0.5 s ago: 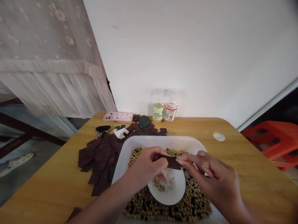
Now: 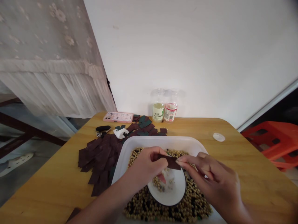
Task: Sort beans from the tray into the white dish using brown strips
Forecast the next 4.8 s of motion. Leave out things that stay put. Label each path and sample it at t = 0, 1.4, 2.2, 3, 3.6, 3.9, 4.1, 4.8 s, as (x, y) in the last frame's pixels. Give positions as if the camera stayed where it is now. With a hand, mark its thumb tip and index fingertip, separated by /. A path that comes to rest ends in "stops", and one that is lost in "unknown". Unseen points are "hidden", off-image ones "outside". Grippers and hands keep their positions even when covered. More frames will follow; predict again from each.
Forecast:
brown rectangular strip: (171, 162) (174, 162) (174, 161) (172, 168) (175, 165) (177, 168) (176, 169) (176, 170)
left hand: (165, 164)/(169, 165) (176, 166)/(177, 167) (174, 165)/(179, 166) (176, 169)/(182, 172) (175, 168)/(182, 171) (177, 170)/(183, 176) (177, 170)/(184, 176) (178, 171)/(185, 177)
right hand: (186, 161)/(185, 161) (188, 160)/(195, 173) (184, 164)/(199, 180) (180, 166)/(188, 169) (185, 161)/(207, 177) stops

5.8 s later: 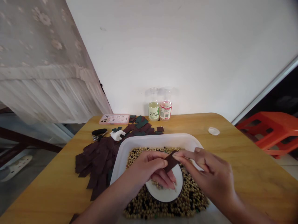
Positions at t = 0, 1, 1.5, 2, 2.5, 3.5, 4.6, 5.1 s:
left hand: (171, 164)/(179, 167) (170, 163)/(177, 167) (170, 163)/(178, 167) (169, 164)/(177, 168) (170, 164)/(179, 166) (169, 164)/(172, 166) (169, 166)/(174, 168) (169, 164)/(175, 166)
right hand: (182, 159)/(202, 177) (181, 160)/(196, 177) (181, 160)/(187, 170) (181, 158)/(196, 176) (182, 159)/(206, 182) (179, 166)/(198, 186) (179, 165)/(193, 183) (179, 166)/(193, 184)

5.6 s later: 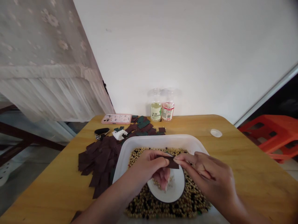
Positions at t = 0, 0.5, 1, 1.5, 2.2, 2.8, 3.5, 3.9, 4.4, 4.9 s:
left hand: (171, 163)/(176, 166) (171, 162)/(175, 164) (171, 162)/(175, 164) (169, 159)/(172, 163) (169, 159)/(170, 164) (170, 159)/(172, 163) (169, 158)/(170, 163) (169, 160)/(173, 163) stops
right hand: (182, 165)/(199, 184) (182, 166)/(198, 185) (181, 166)/(199, 184) (181, 167)/(192, 182) (183, 162)/(188, 172) (182, 168)/(196, 185) (180, 167)/(197, 185) (181, 167)/(200, 186) (181, 167)/(193, 182) (181, 167)/(189, 179)

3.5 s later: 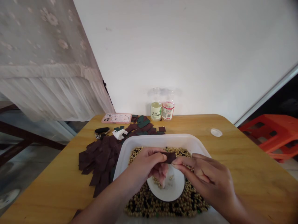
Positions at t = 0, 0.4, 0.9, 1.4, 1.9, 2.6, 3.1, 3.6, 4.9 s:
brown rectangular strip: (169, 157) (170, 160) (169, 158) (170, 159) (170, 161) (169, 158) (170, 161) (172, 163) (174, 167)
left hand: (169, 158)/(170, 163) (169, 159)/(173, 162) (169, 159)/(173, 161) (170, 160)/(173, 163) (169, 160)/(172, 163) (169, 160)/(172, 162) (170, 161)/(174, 163) (171, 164)/(175, 167) (173, 168)/(177, 172)
right hand: (180, 167)/(197, 184) (181, 167)/(200, 186) (181, 166)/(193, 182) (180, 167)/(189, 178) (181, 166)/(194, 182) (180, 167)/(199, 185) (180, 166)/(201, 185) (182, 164)/(197, 181) (182, 163)/(207, 183)

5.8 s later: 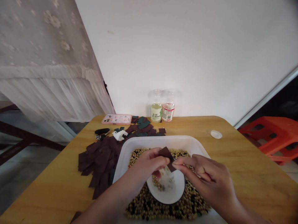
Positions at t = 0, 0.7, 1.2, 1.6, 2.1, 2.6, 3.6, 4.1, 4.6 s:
brown rectangular strip: (168, 159) (173, 155) (176, 155) (176, 155) (176, 157) (175, 156) (175, 157) (175, 159) (176, 161)
left hand: (172, 161)/(170, 161) (176, 158)/(173, 162) (176, 162)/(179, 165) (174, 162)/(176, 165) (174, 164)/(174, 164) (173, 163)/(174, 164) (174, 163)/(176, 164) (175, 165)/(178, 166) (176, 167)/(181, 170)
right hand: (181, 167)/(207, 186) (182, 164)/(209, 184) (180, 162)/(201, 176) (181, 163)/(189, 171) (182, 161)/(203, 177) (184, 160)/(206, 180) (186, 160)/(208, 180) stops

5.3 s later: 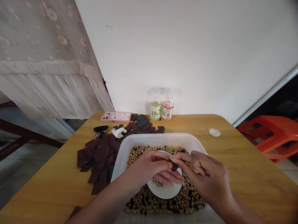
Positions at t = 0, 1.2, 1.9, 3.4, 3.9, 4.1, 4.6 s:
brown rectangular strip: (174, 164) (173, 155) (171, 156) (172, 157) (168, 151) stops
left hand: (176, 167)/(180, 169) (172, 160)/(175, 162) (173, 158)/(179, 166) (175, 158)/(170, 160) (170, 151)/(163, 155) (171, 152)/(169, 154) (170, 152)/(170, 154)
right hand: (180, 158)/(202, 176) (185, 155)/(208, 176) (181, 159)/(205, 180) (185, 153)/(212, 169) (179, 158)/(201, 170) (179, 159)/(201, 172) (180, 159)/(202, 177)

